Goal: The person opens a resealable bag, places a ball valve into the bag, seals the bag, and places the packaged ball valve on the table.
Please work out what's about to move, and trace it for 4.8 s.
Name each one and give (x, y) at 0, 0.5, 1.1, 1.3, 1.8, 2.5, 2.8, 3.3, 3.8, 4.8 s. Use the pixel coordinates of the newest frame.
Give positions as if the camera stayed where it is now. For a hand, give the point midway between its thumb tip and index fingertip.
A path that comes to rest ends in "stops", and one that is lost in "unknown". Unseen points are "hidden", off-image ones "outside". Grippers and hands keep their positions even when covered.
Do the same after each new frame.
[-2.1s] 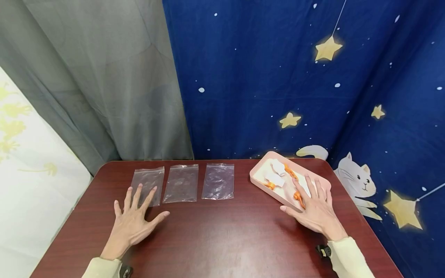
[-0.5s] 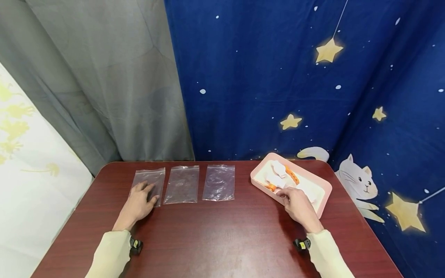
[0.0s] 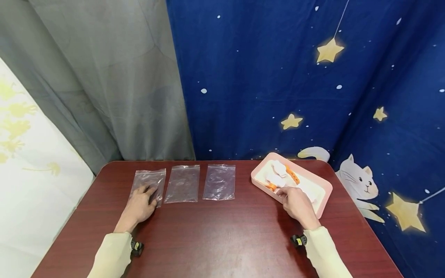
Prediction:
clear resealable plastic bag: (147, 188) (148, 194) (147, 204) (146, 208) (145, 212) (144, 213) (145, 212) (145, 213) stops
left hand: (152, 194) (152, 201) (153, 212) (152, 216) (151, 219) (137, 196) (131, 194) (130, 199) (128, 198) (130, 188)

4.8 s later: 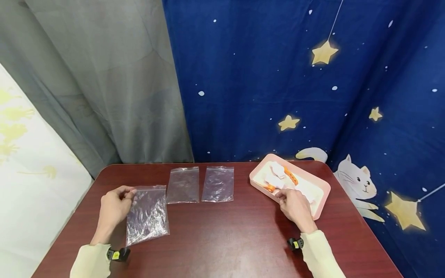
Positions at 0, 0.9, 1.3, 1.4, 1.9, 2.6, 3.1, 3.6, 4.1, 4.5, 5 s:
clear resealable plastic bag: (147, 214) (163, 205) (179, 205) (182, 205) (197, 201) (221, 203) (229, 208) (231, 211) (232, 212) stops
left hand: (129, 191) (146, 184) (162, 184) (166, 183) (180, 182) (208, 184) (221, 188) (225, 192) (226, 191) (221, 188) (232, 201)
right hand: (277, 199) (277, 199) (277, 199) (277, 199) (271, 192) (249, 184) (237, 190) (235, 195) (236, 199) (236, 198) (231, 200)

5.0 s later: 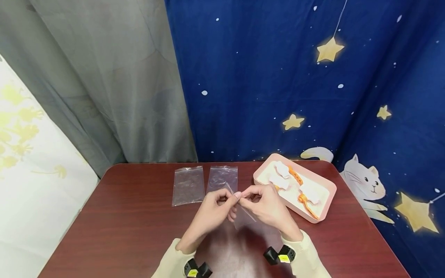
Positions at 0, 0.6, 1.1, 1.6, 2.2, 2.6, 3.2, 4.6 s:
clear resealable plastic bag: (236, 215) (237, 213) (234, 214) (231, 214) (227, 217) (231, 216) (227, 213) (227, 213)
left hand: (235, 202) (232, 202) (231, 204) (228, 204) (226, 207) (229, 205) (209, 205) (215, 199)

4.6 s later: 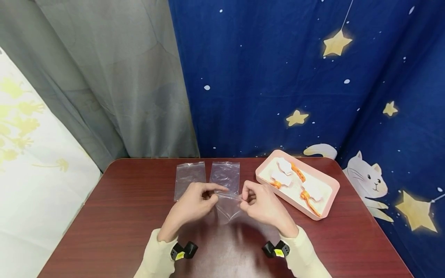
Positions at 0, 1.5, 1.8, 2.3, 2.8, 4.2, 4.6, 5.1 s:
clear resealable plastic bag: (229, 209) (217, 206) stops
white ball valve with orange handle: (280, 180) (280, 180) (277, 176) (276, 176) (276, 176) (277, 170) (274, 171) (267, 173)
left hand: (217, 195) (210, 189) stops
right hand: (240, 203) (268, 173) (269, 174) (269, 177) (271, 179) (273, 169) (267, 168) (261, 171)

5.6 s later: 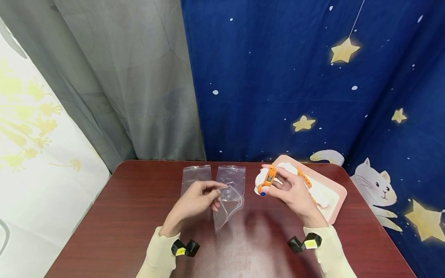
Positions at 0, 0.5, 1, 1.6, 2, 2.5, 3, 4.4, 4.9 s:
white ball valve with orange handle: (265, 181) (254, 186) (238, 195) (234, 197) (234, 200) (233, 203) (232, 210) (225, 212) (224, 217)
left hand: (220, 191) (221, 191) (222, 191) (224, 193) (225, 192) (224, 192) (225, 194) (219, 189) (211, 191)
right hand: (261, 180) (248, 185) (232, 194) (228, 197) (228, 200) (227, 202) (228, 207) (231, 209) (232, 213)

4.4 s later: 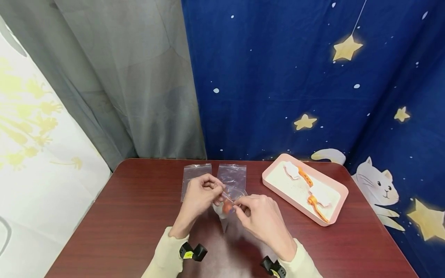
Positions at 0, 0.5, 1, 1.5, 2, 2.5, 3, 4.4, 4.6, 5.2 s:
clear resealable plastic bag: (229, 211) (229, 213) (232, 214) (238, 213) (236, 213) (241, 202) (240, 201) (241, 202) (239, 202) (239, 213)
white ball valve with orange handle: (226, 211) (225, 216) (232, 217) (239, 220) (235, 219) (236, 207) (235, 206) (235, 207) (233, 206) (237, 215)
left hand: (220, 188) (211, 190) (213, 193) (216, 206) (217, 205) (226, 195) (224, 188) (225, 188) (227, 189) (238, 198)
right hand: (232, 208) (233, 212) (238, 204) (246, 201) (249, 200) (256, 191) (256, 189) (256, 190) (255, 190) (240, 201)

